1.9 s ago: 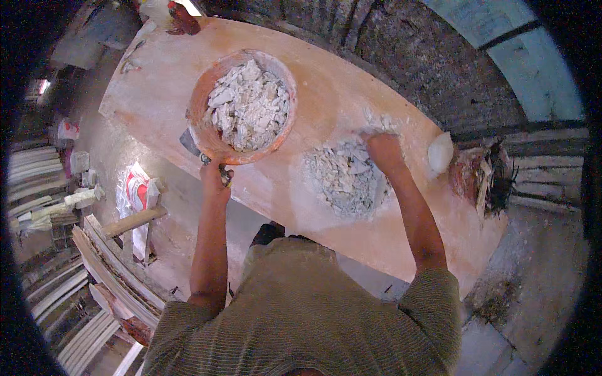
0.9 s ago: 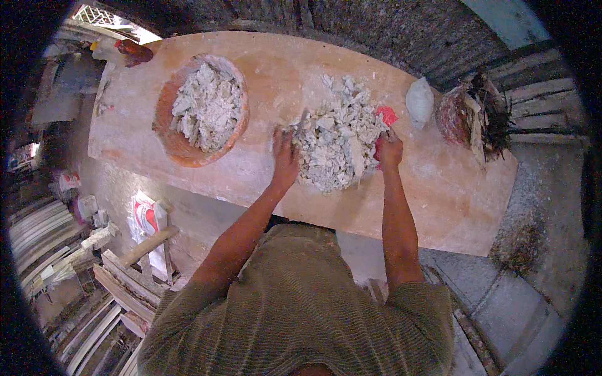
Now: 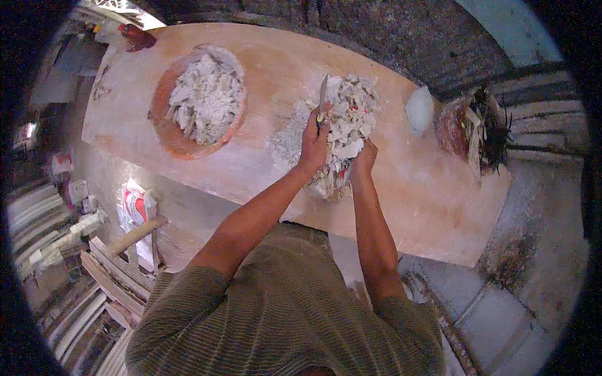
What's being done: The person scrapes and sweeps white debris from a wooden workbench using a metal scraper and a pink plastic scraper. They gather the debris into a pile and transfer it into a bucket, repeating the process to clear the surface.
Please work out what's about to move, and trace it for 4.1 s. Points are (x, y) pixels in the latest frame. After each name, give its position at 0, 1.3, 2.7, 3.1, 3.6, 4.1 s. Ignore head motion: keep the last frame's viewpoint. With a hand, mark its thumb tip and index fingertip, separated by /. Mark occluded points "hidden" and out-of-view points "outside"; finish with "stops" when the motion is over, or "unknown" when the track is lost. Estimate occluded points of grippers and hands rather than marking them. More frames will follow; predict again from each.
metal scraper with black and yellow handle: (323, 102) (281, 135) (206, 94) (231, 131) (260, 173) (285, 139)
pink plastic scraper: (346, 169) (391, 77) (228, 66) (291, 44) (328, 86) (353, 120)
pile of white debris: (345, 127) (321, 143) (236, 86) (309, 155) (316, 167) (322, 155)
left hand: (322, 121)/(321, 106) (277, 159)/(273, 140) (220, 114)/(212, 104) (169, 134)/(162, 118) (256, 192)/(254, 177) (288, 156)/(285, 144)
right hand: (356, 136)/(351, 132) (391, 83)/(396, 76) (247, 89)/(253, 80) (304, 57)/(308, 51) (327, 118)/(328, 116) (355, 130)/(360, 122)

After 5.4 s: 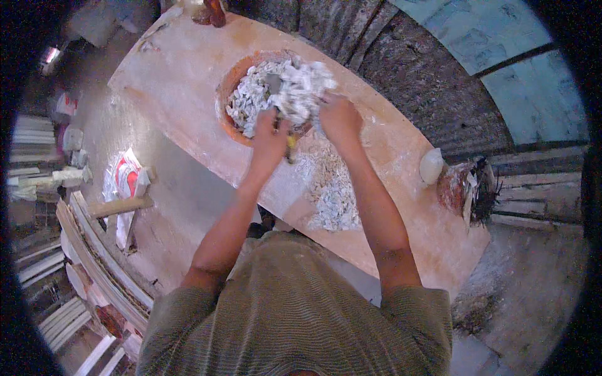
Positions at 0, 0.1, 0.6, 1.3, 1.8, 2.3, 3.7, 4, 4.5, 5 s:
metal scraper with black and yellow handle: (276, 99) (255, 97) (238, 100) (232, 106) (228, 111) (244, 113) (248, 185) (291, 194) (321, 201) (322, 209)
pink plastic scraper: (344, 127) (340, 123) (363, 118) (315, 120) (318, 126) hidden (311, 219) (365, 224) (332, 233) (328, 227)
pile of white debris: (303, 91) (278, 85) (339, 182) (335, 187) (335, 187) (335, 187) (335, 187) (335, 187) (338, 184) (336, 175)
left hand: (280, 123)/(275, 111) (256, 114)/(253, 101) (243, 114)/(241, 107) (240, 117)/(239, 114) (246, 122)/(231, 114) (255, 128)/(244, 116) (245, 196)/(247, 188) (286, 206)/(290, 186) (319, 217)/(324, 196) (326, 220)/(327, 198)
right hand: (320, 107)/(324, 104) (304, 102)/(306, 99) (368, 134)/(369, 132) (325, 122)/(318, 114) (340, 128)/(337, 122) (336, 146)/(336, 143) (329, 224)/(329, 215) (361, 235)/(369, 232) (343, 223)/(348, 221) (337, 211)/(339, 203)

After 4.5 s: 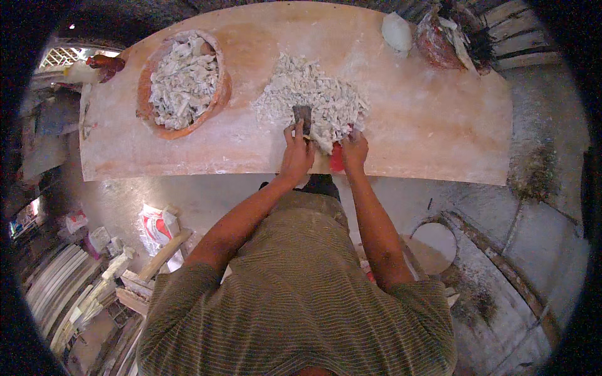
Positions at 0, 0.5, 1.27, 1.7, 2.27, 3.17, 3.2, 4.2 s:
metal scraper with black and yellow handle: (302, 127) (307, 134) (168, 111) (144, 106) (134, 111) (303, 94) (303, 93) (151, 100)
pink plastic scraper: (340, 152) (331, 149) (220, 85) (156, 54) (403, 105) (342, 116) (341, 115) (177, 40)
pile of white debris: (315, 102) (311, 95) (200, 54) (302, 100) (302, 100) (314, 82) (314, 82) (170, 69)
left hand: (310, 145)/(301, 121) (318, 143)/(304, 121) (178, 104)/(153, 97) (155, 104)/(147, 94) (154, 120)/(138, 107) (315, 111)/(308, 93) (315, 112)/(308, 93) (167, 105)/(149, 96)
right hand: (345, 136)/(349, 132) (330, 128)/(328, 119) (198, 65)/(202, 58) (166, 56)/(170, 49) (401, 99)/(406, 97) (335, 96)/(334, 89) (334, 97)/(333, 90) (194, 44)/(198, 37)

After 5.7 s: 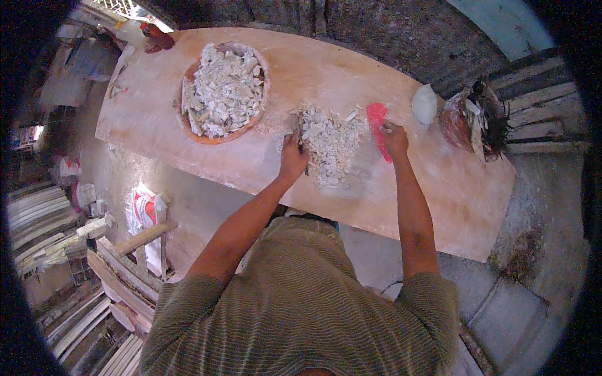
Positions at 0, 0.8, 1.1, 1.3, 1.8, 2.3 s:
metal scraper with black and yellow handle: (300, 136) (308, 132) (306, 128) (290, 119) (187, 103) (203, 122)
pink plastic scraper: (379, 128) (347, 157) (351, 153) (349, 137) (222, 63) (323, 86)
pile of white debris: (329, 143) (327, 134) (332, 117) (322, 97) (325, 149) (325, 149)
left hand: (304, 149)/(297, 131) (314, 151)/(309, 131) (316, 145)/(306, 125) (304, 134)/(289, 112) (202, 113)/(190, 97) (214, 142)/(197, 125)
right hand: (382, 129)/(386, 124) (341, 140)/(338, 135) (345, 132)/(341, 128) (334, 112)/(332, 107) (241, 69)/(245, 63) (336, 95)/(337, 94)

